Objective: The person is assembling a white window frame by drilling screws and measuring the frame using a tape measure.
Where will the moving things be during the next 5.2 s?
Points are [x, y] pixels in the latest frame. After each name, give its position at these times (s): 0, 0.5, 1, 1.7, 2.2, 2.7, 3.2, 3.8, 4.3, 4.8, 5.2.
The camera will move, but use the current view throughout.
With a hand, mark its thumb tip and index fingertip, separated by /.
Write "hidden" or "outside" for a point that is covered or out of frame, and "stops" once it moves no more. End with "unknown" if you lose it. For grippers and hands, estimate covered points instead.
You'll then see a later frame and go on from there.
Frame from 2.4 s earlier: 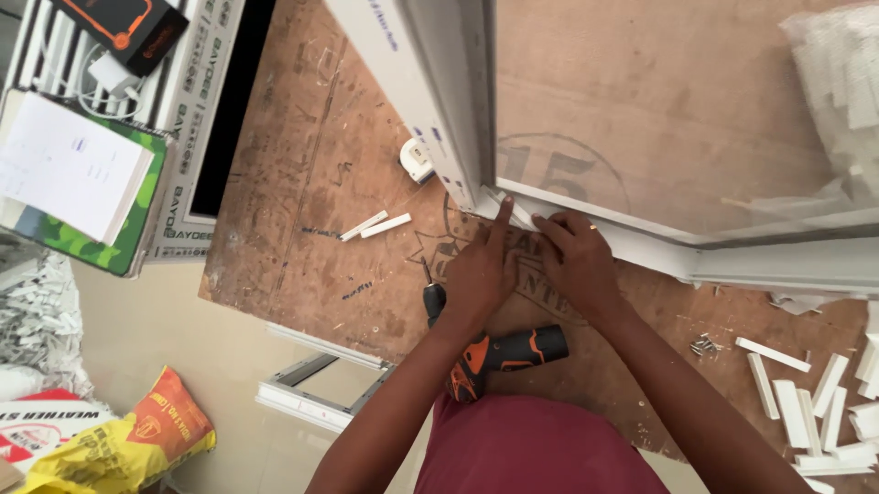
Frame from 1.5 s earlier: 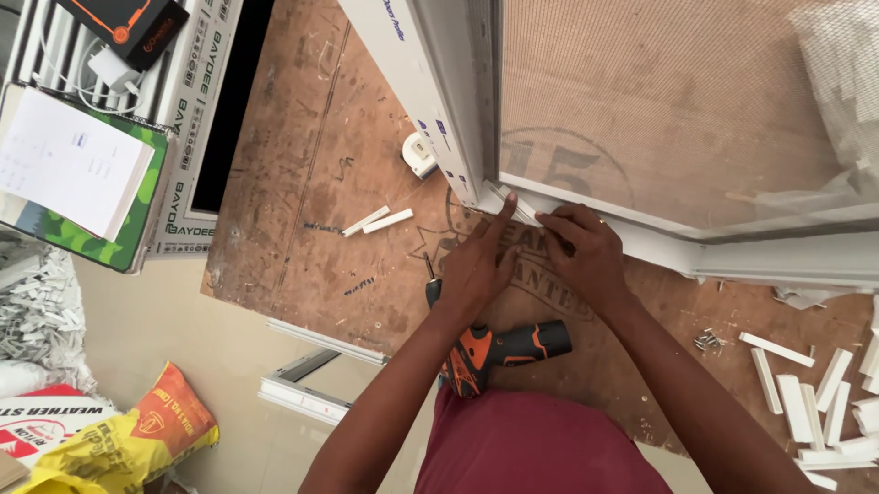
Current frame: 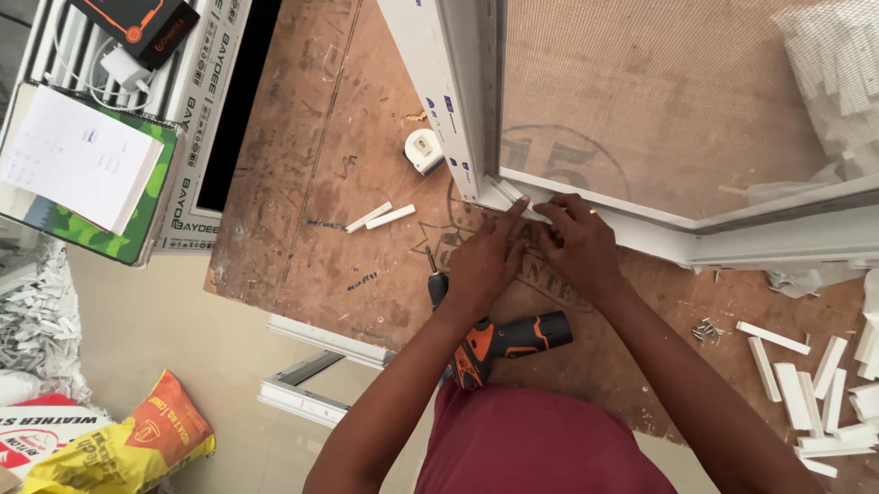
short white plastic strip: [519, 202] [521, 202] [523, 197] [518, 202] [517, 201] [522, 198] [518, 198] [516, 199] [510, 189] [508, 187] hidden
short white plastic strip: [764, 368] [764, 368] [714, 328] [650, 277] [552, 211] [540, 202] [533, 199] [533, 202] [549, 212] stops
left hand: [523, 245]/[523, 196] [526, 246]/[524, 195] [531, 244]/[523, 195] [527, 246]/[518, 195] [528, 246]/[519, 195] [530, 245]/[522, 194] [530, 246]/[520, 194] [528, 233]/[523, 193] [521, 226]/[544, 204] [532, 225]/[543, 207] [531, 224]/[542, 204]
right hand: [542, 229]/[540, 210] [543, 232]/[541, 208] [742, 323]/[749, 299] [673, 287]/[681, 273] [574, 233]/[576, 222] [556, 224]/[554, 213] [552, 223]/[548, 214] [553, 230]/[547, 216] [555, 228]/[555, 208] [554, 230]/[556, 218] [556, 231]/[557, 216]

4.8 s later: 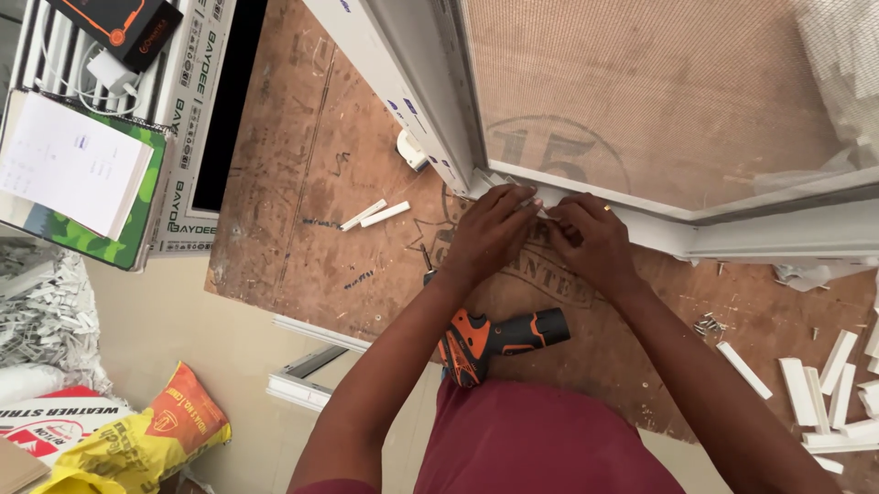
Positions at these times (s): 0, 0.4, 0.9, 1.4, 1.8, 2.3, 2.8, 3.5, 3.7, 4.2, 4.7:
short white plastic strip: [744, 370] [744, 370] [744, 370] [744, 370] [744, 370] [744, 370] [744, 370] [744, 370] [744, 370] [752, 377] [653, 309]
right hand: [550, 226]/[552, 213] [552, 226]/[552, 211] [551, 225]/[550, 210] [551, 225]/[551, 211] [553, 228]/[552, 212] [553, 228]/[552, 211] [553, 228]/[551, 211] [553, 229]/[550, 208] [557, 240]/[557, 214] [738, 384]/[753, 357] [660, 317]/[653, 289]

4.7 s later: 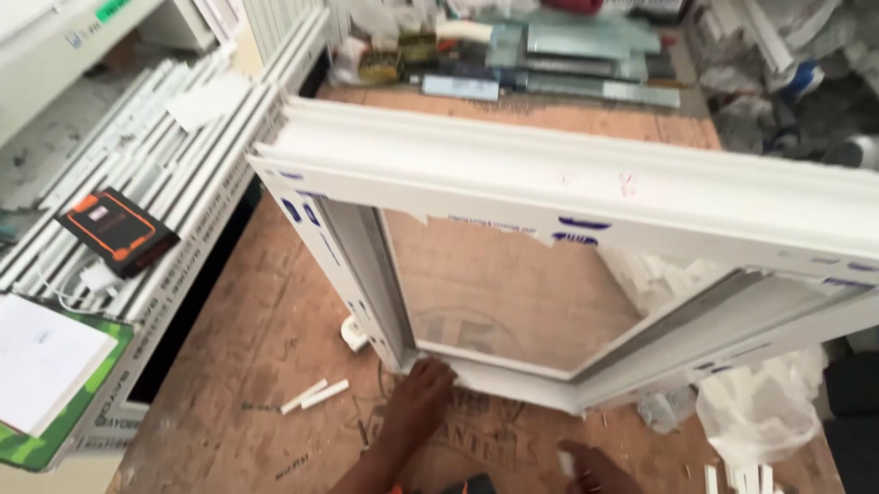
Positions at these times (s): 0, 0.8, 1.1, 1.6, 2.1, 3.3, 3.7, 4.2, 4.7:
short white plastic strip: [567, 464] [461, 376] [454, 372] [456, 370] [450, 362] [460, 370] [458, 375] [461, 383] [465, 384]
right hand: [576, 474]/[565, 446] [480, 386]/[492, 387] [471, 381]/[477, 378] [477, 388]/[481, 380] [477, 383]/[468, 369] [485, 393]/[473, 370] [489, 393]/[478, 382] [485, 394]/[477, 383] [483, 398]/[478, 381]

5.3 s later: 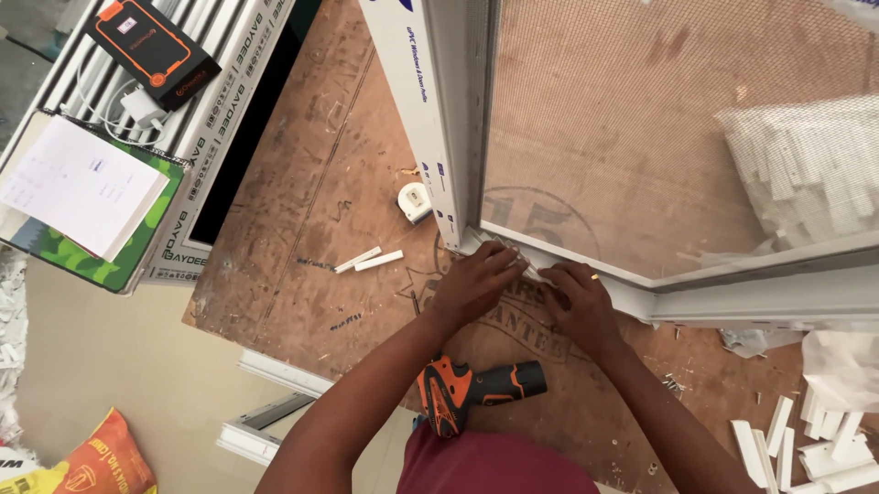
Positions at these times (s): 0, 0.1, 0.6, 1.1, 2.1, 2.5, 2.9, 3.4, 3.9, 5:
orange and black cordless drill: [457, 386] [457, 386] [457, 386] [457, 386] [457, 386] [464, 393] [568, 437] [577, 443] [577, 443] [590, 444]
small metal screw: hidden hidden hidden hidden hidden hidden hidden [549, 334] [541, 332] [570, 339]
right hand: [547, 290]/[544, 272] [545, 289]/[545, 272] [542, 286]/[543, 271] [586, 333]/[591, 314] [548, 397]/[549, 376] [483, 377]/[481, 358] [595, 425]/[591, 402] [552, 337]/[553, 333] [540, 329]/[540, 322] [597, 447]/[590, 422]

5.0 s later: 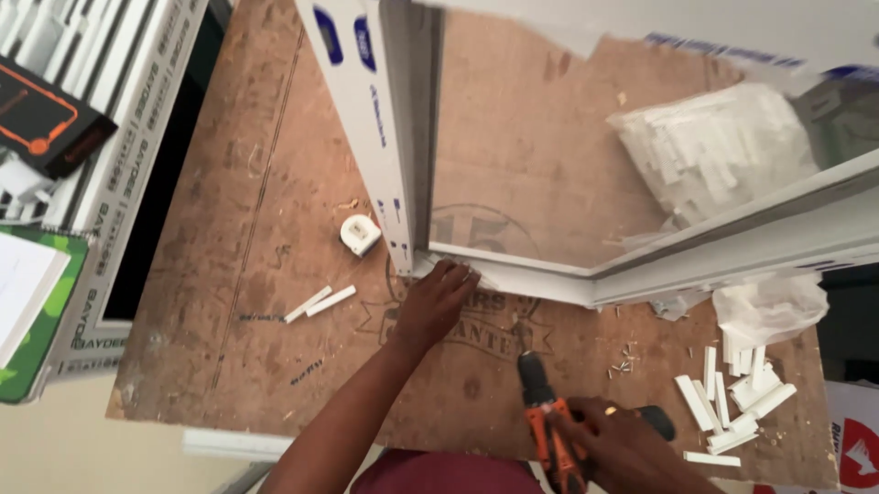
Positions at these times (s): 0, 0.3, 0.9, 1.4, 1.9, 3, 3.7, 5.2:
orange and black cordless drill: [559, 432] [592, 390] [559, 296] [544, 287] [527, 279] [511, 278] [513, 280] [655, 426]
small metal screw: [522, 339] [529, 295] [480, 281] [472, 284] [468, 284] hidden hidden hidden
left hand: [455, 293]/[472, 275] [457, 295]/[471, 278] [459, 300]/[469, 283] [460, 303]/[470, 285] [459, 304]/[470, 285] [461, 302]/[469, 285] [461, 301]/[470, 283] [534, 306]/[550, 292]
right hand: [566, 434]/[555, 412] [608, 445]/[596, 366] [551, 324]/[549, 296] [532, 314]/[546, 296] [518, 302]/[537, 273] [503, 306]/[525, 270] [502, 306]/[527, 270] [648, 456]/[661, 412]

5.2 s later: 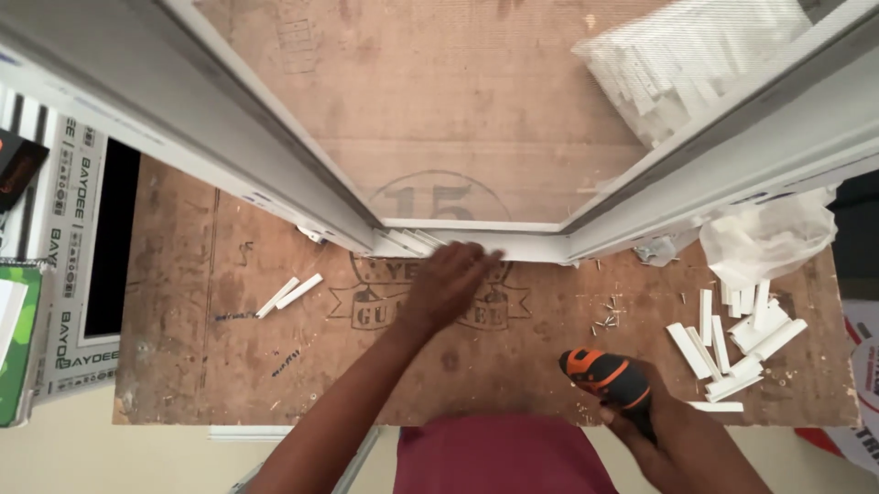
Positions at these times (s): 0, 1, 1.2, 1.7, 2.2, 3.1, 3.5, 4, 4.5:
orange and black cordless drill: [613, 380] [591, 413] [621, 382] [549, 329] [543, 318] [465, 298] [416, 266] [411, 256] [412, 252]
small metal screw: hidden hidden hidden [461, 316] [450, 315] [408, 290] [403, 257] stops
left hand: [486, 271]/[500, 254] [604, 317]/[603, 311] [546, 313]/[562, 296] [457, 323]/[451, 311] [450, 322]/[444, 311] [420, 292]/[415, 286] [408, 265]/[404, 248] stops
right hand: [604, 412]/[621, 365] [603, 453]/[608, 379] [609, 420]/[626, 365] [537, 369]/[539, 338] [541, 359]/[537, 314] [471, 337]/[467, 294] [416, 299]/[429, 251] [409, 287]/[426, 247] [411, 280]/[428, 239]

